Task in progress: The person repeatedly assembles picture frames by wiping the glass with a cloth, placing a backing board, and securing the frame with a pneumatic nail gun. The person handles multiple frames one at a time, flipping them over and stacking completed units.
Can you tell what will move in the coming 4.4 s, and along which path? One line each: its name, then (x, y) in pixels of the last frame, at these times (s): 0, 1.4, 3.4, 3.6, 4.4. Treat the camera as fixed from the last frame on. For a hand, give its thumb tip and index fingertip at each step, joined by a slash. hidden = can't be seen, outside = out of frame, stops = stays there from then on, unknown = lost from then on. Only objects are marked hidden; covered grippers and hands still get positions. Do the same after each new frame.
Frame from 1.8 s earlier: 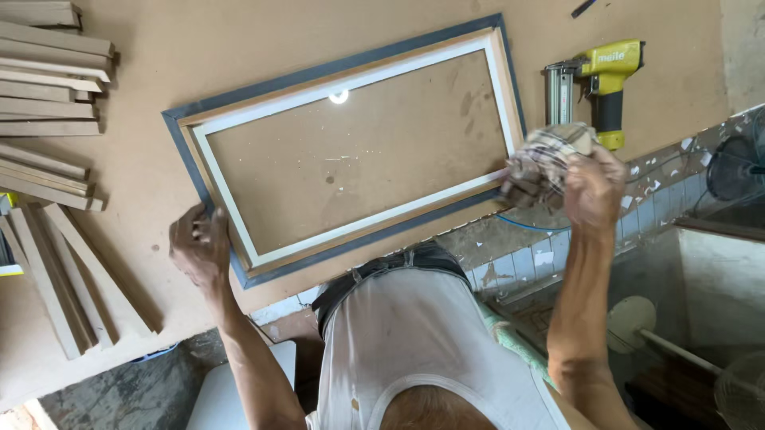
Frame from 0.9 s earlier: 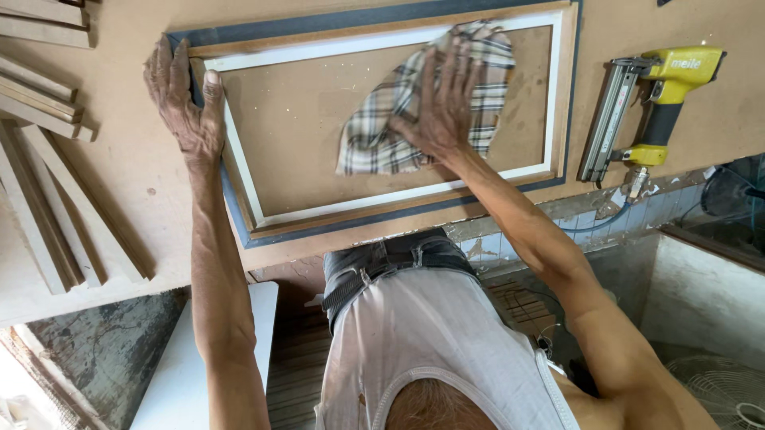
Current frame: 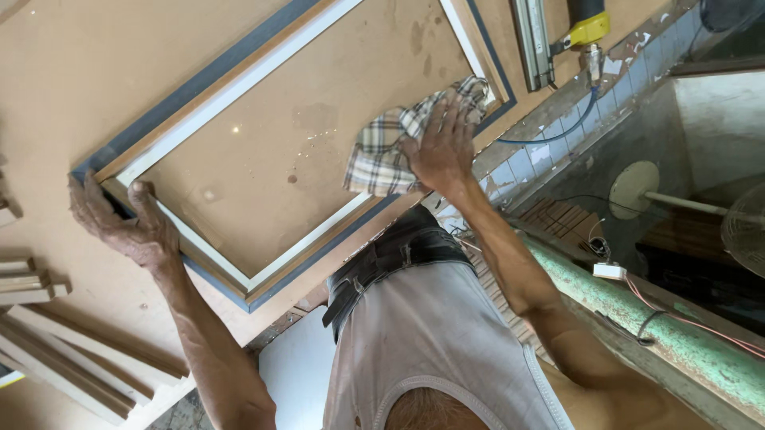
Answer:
plaid cloth: (406, 141) (379, 142) (354, 173) (250, 206) (225, 224)
picture frame with glass: (305, 125) (309, 143) hidden (300, 136) (299, 139)
right hand: (399, 140)/(443, 104) (363, 181)/(342, 137) (348, 196)/(326, 208) (245, 228)/(197, 193) (200, 252)/(143, 192)

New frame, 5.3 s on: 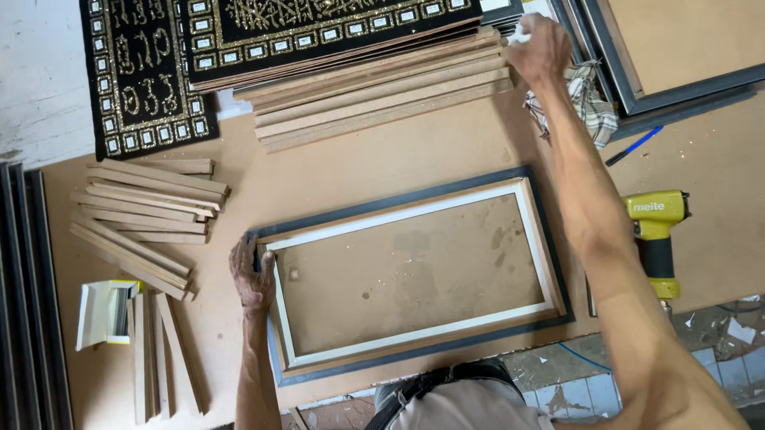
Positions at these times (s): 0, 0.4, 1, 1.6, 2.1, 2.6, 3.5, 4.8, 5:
black and gold calligraphy backing board: (329, 14) (336, 26) (321, 11) (385, 137) (371, 159) (395, 138) (393, 238) (397, 267) (396, 271)
left hand: (271, 252)/(253, 235) (277, 255)/(258, 239) (274, 246)/(253, 231) (190, 160)/(194, 149) (183, 195)/(200, 189) (178, 185)/(210, 185) (273, 308)/(262, 295) (282, 324)/(268, 312) (275, 279)/(264, 258)
right hand: (513, 40)/(521, 11) (471, 19)/(466, 19) (458, 24)/outside (530, 129)/(536, 109) (574, 138)/(569, 130) (580, 84)/(562, 74) (560, 225)/(554, 196) (563, 292)/(567, 265) (562, 327)/(568, 292)

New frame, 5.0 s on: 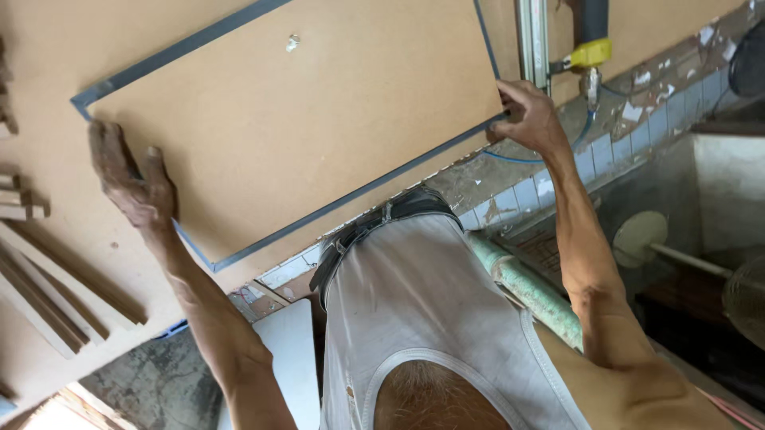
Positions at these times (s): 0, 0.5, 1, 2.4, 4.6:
black and gold calligraphy backing board: (305, 107) (310, 95) (302, 106) (295, 110) (308, 128)
yellow pneumatic nail gun: (574, 26) (574, 26) (574, 26) (574, 26) (561, 52)
left hand: (148, 151)/(115, 127) (125, 112)/(118, 87) (139, 120)/(85, 104) (380, 68)/(324, 20) outside
right hand: (494, 123)/(497, 82) (492, 120)/(499, 78) (484, 98)/(494, 42) (446, 120)/(445, 91) (585, 88)/(576, 47)

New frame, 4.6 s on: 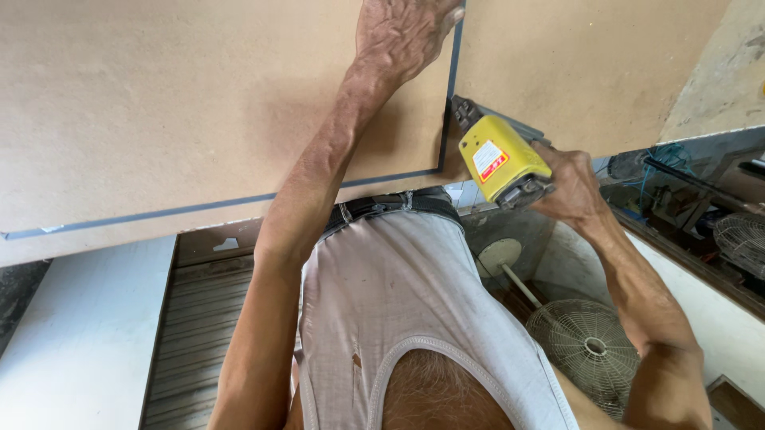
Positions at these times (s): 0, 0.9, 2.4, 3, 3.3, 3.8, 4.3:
picture frame with glass: (209, 84) (206, 73) (167, 81) (152, 83) (162, 87) (148, 70) (121, 72)
black and gold calligraphy backing board: (209, 84) (206, 73) (167, 81) (152, 83) (162, 87) (148, 70) (121, 72)
yellow pneumatic nail gun: (502, 155) (529, 86) (499, 8) outside outside outside outside
left hand: (454, 14)/outside (440, 12)/outside outside outside outside outside outside
right hand: (507, 186)/(518, 144) (527, 132)/(536, 107) (475, 55)/(475, 13) (342, 66)/(340, 27) (321, 57)/(318, 13) (243, 67)/(237, 20) (61, 20)/outside

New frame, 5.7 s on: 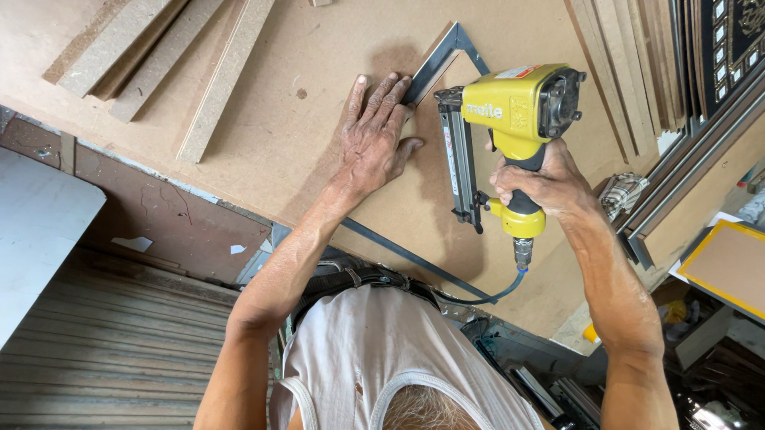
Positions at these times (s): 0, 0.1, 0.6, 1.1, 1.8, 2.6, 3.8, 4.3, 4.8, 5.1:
picture frame with glass: (460, 191) (458, 194) (451, 204) (449, 219) (463, 208) (460, 214) (441, 205) (418, 202) (421, 203) (437, 185)
black and gold calligraphy backing board: (460, 191) (458, 194) (451, 204) (449, 219) (463, 208) (460, 214) (441, 205) (418, 202) (421, 203) (437, 185)
yellow pneumatic nail gun: (512, 134) (509, 136) (420, 228) (413, 234) (440, 301) (444, 323) (514, 349) (531, 359) (542, 360) (553, 327)
left hand: (419, 146)/(408, 111) (418, 148)/(408, 115) (367, 207)/(355, 180) (371, 201)/(360, 177) (354, 215)/(373, 193) (358, 212)/(375, 194) (413, 258)/(435, 241) (441, 282)/(468, 275) (441, 283)/(467, 274) (437, 234)/(462, 219)
right hand: (495, 179)/(492, 149) (495, 183)/(490, 153) (440, 250)/(432, 216) (439, 248)/(431, 218) (432, 289)/(427, 262) (436, 322)/(437, 294) (460, 350)/(465, 328) (467, 365)/(474, 344) (480, 365)/(487, 346) (518, 318)/(519, 304)

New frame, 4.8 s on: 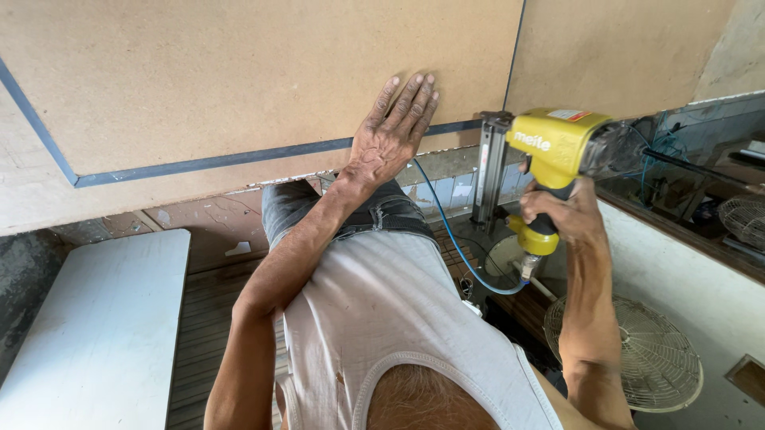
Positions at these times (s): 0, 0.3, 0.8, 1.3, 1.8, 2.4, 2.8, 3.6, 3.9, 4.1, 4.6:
picture frame with glass: (269, 54) (259, 8) outside (383, 61) (677, 104) outside outside hidden hidden hidden hidden
black and gold calligraphy backing board: (269, 54) (259, 8) outside (359, 30) (550, 48) outside outside hidden hidden hidden hidden
yellow pneumatic nail gun: (550, 155) (604, 77) (653, 38) stops
left hand: (413, 131)/(435, 94) (351, 74)/(337, 26) outside (124, 121)/(161, 95) outside outside (758, 77)/outside (120, 138)/(24, 8) outside outside outside
right hand: (525, 200)/(527, 170) (582, 96)/(578, 74) outside (569, 173)/(575, 170) (587, 175)/(589, 166) outside outside outside outside unknown

